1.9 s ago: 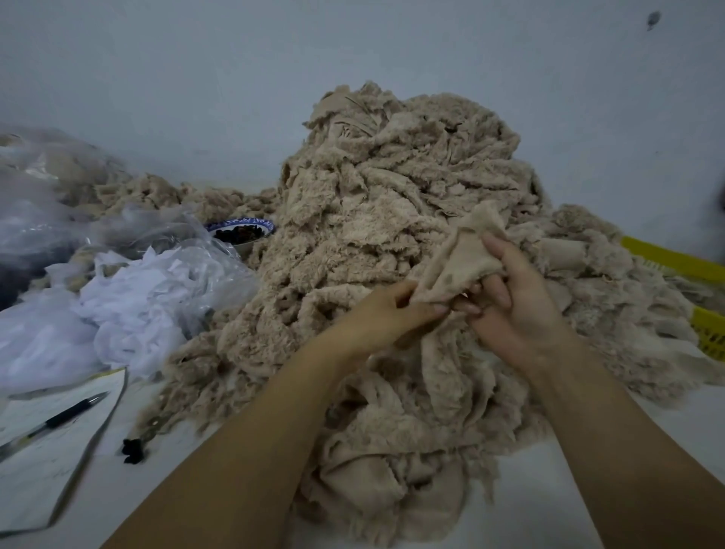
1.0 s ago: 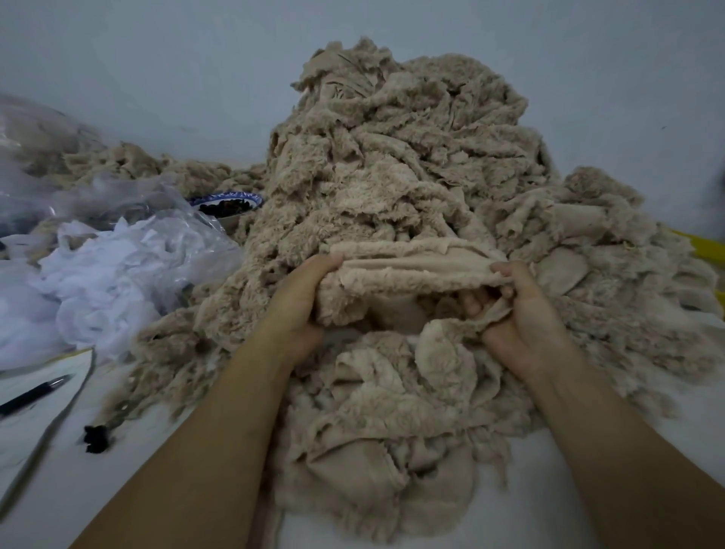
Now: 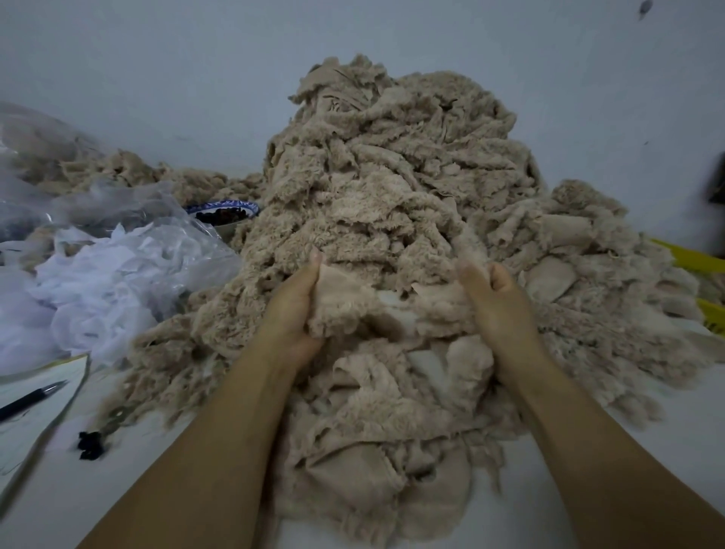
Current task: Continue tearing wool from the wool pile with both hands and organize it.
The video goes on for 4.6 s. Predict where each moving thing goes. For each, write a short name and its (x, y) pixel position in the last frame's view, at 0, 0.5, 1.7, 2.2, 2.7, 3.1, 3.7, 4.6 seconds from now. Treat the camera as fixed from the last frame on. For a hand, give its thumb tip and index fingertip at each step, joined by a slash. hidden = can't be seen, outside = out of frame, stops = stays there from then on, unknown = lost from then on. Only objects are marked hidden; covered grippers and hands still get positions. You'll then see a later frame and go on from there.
ragged beige plush fabric length: (379, 311) (337, 301) (412, 273) (431, 290) (423, 314) (389, 319) (445, 407) (423, 466)
left hand: (330, 251)/(353, 268) (294, 242)/(319, 252) (327, 263)/(310, 259) (365, 259)/(387, 284) (362, 274)/(388, 302) (350, 237)/(373, 252) (430, 269)/(434, 290) (359, 268)/(370, 279)
right hand: (457, 257)/(478, 290) (412, 283)/(409, 306) (522, 254)/(511, 250) (447, 259)/(437, 263) (443, 280)/(429, 294) (436, 252)/(413, 293) (483, 321)/(464, 339) (401, 295)/(396, 299)

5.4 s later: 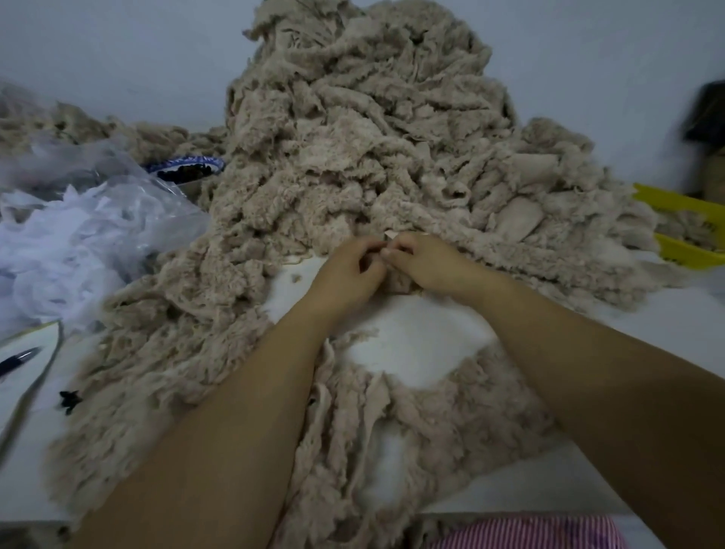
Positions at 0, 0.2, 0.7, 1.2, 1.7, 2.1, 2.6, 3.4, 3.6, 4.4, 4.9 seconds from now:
ragged beige plush fabric length: (368, 408) (371, 413) (400, 370) (360, 315) (395, 326) (423, 318) (379, 283) (375, 358) (398, 354) (244, 379) (146, 459)
long beige plush strip: hidden hidden hidden hidden hidden hidden hidden hidden hidden (451, 312) (412, 329)
left hand: (380, 255)/(387, 241) (374, 262)/(378, 270) (404, 244)/(415, 293) (344, 239)/(344, 261) (342, 220)/(351, 251) (436, 284)/(434, 304) (351, 236)/(365, 240) (400, 258)/(412, 287) (412, 257)/(422, 291) (411, 215)/(419, 236) (367, 251)/(373, 267)
right hand: (380, 247)/(386, 263) (396, 262)/(411, 280) (449, 205)/(465, 257) (400, 273)/(435, 281) (489, 202)/(468, 194) (475, 195)/(447, 188) (486, 256)/(489, 230) (374, 255)/(379, 286) (402, 250)/(393, 263) (475, 258)/(445, 264) (396, 221)/(382, 237)

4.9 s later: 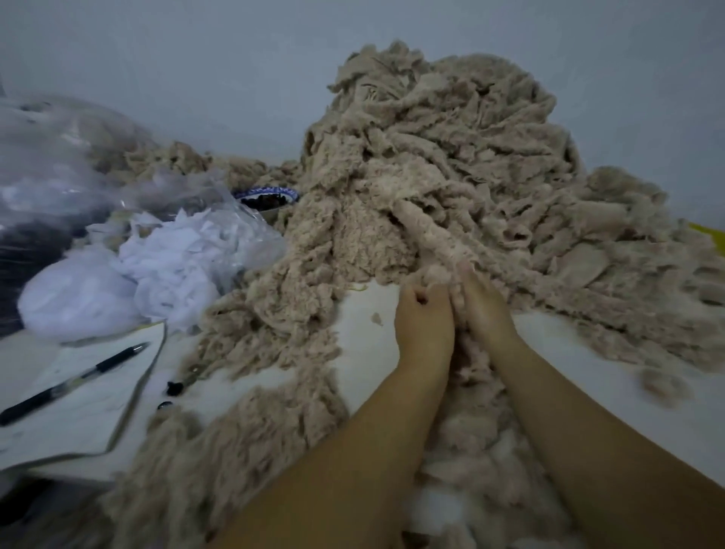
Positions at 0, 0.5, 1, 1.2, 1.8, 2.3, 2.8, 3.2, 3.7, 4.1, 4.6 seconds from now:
ragged beige plush fabric length: (244, 447) (248, 436) (253, 425) stops
long beige plush strip: (470, 362) (459, 370) (465, 385) (467, 381) (477, 374) (456, 367) (500, 246) hidden hidden hidden hidden
beige plush cut piece: hidden hidden hidden hidden hidden hidden (408, 306) (421, 283) (443, 290) (452, 323) (414, 324)
left hand: (432, 283)/(437, 299) (447, 255)/(460, 266) (391, 272)/(407, 268) (354, 274)/(360, 262) (417, 249)/(401, 237) (436, 270)/(450, 279) (379, 278)/(388, 286) (394, 245)/(407, 247) (363, 241)/(365, 260) (464, 295)/(461, 325) (359, 250)/(382, 257)
right hand: (460, 258)/(444, 271) (482, 279)/(459, 289) (511, 277)/(489, 274) (522, 276)/(497, 272) (501, 261)/(492, 257) (444, 281)/(433, 282) (481, 256)/(462, 266) (426, 287)/(417, 297) (493, 246)/(469, 265) (436, 273)/(429, 295) (400, 302)/(416, 328)

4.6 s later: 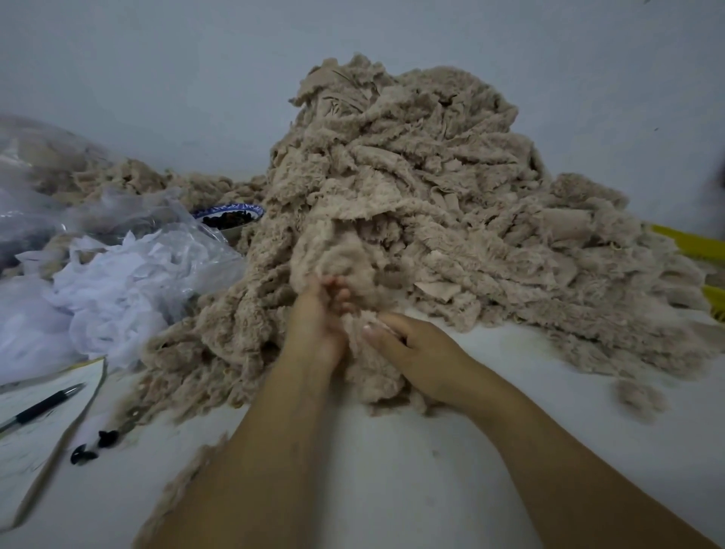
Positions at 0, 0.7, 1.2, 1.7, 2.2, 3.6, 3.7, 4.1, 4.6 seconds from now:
beige plush cut piece: (372, 351) (425, 293) (387, 325) (449, 278) (483, 258) stops
beige plush fabric sheet: hidden (338, 260) (336, 268) (347, 294) (363, 309) (380, 304) (389, 293) (402, 315) (406, 292)
left hand: (320, 268)/(345, 275) (338, 294)/(350, 295) (378, 303)/(399, 291) (300, 270)/(331, 279) (313, 256)/(358, 261) (337, 282)/(341, 291) (341, 278)/(355, 300) (428, 319)/(431, 323) (358, 285)/(385, 283)
right hand: (363, 323)/(380, 352) (536, 283)/(528, 282) (371, 309)/(374, 288) (467, 241)/(431, 268) (378, 316)/(380, 334) (410, 297)/(387, 312) (448, 285)/(439, 288) (409, 287)/(400, 302) (457, 299)/(445, 277)

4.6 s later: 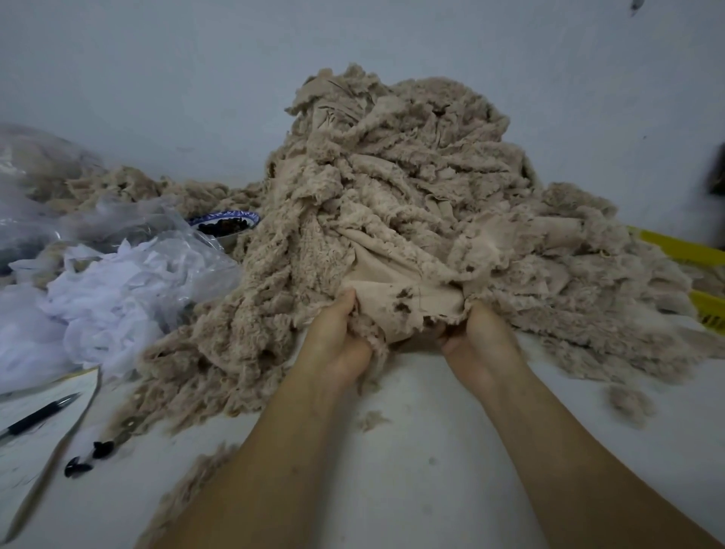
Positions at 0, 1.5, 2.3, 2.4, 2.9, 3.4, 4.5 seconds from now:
beige plush fabric sheet: (402, 300) (341, 326) (400, 320) (395, 326) (379, 325) (407, 323) (420, 343)
left hand: (355, 293)/(381, 291) (315, 262)/(336, 275) (433, 346)/(424, 361) (416, 306)/(420, 323) (387, 291)/(379, 309) (394, 307)/(389, 320) (378, 259)/(414, 300)
right hand: (452, 306)/(441, 285) (489, 275)/(468, 287) (438, 286)/(410, 294) (429, 284)/(400, 293) (380, 300)/(371, 304) (435, 291)/(407, 295) (452, 262)/(421, 276)

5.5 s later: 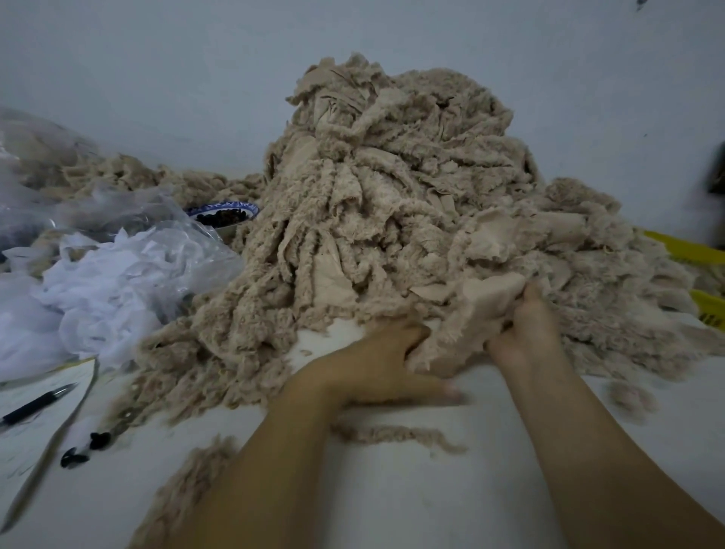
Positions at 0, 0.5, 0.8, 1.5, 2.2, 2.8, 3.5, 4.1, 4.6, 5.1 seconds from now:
beige plush fabric sheet: (464, 323) (386, 311) (386, 316) (421, 323) (409, 331) (393, 308) (411, 288) (360, 307) (404, 315) (397, 303)
left hand: (448, 383)/(439, 343) (363, 269)/(380, 282) (369, 270)/(377, 279) (415, 321)/(412, 338) (413, 280)/(428, 313) (323, 268)/(342, 266) (417, 295)/(424, 319) (339, 260)/(362, 259) (430, 289)/(425, 338) (359, 262)/(394, 254)
right hand: (523, 276)/(486, 278) (451, 251)/(429, 268) (402, 291)/(392, 306) (430, 284)/(417, 308) (419, 273)/(400, 290) (406, 284)/(385, 296) (450, 269)/(419, 284) (386, 295)/(377, 320) (423, 262)/(388, 285) (431, 279)/(406, 277)

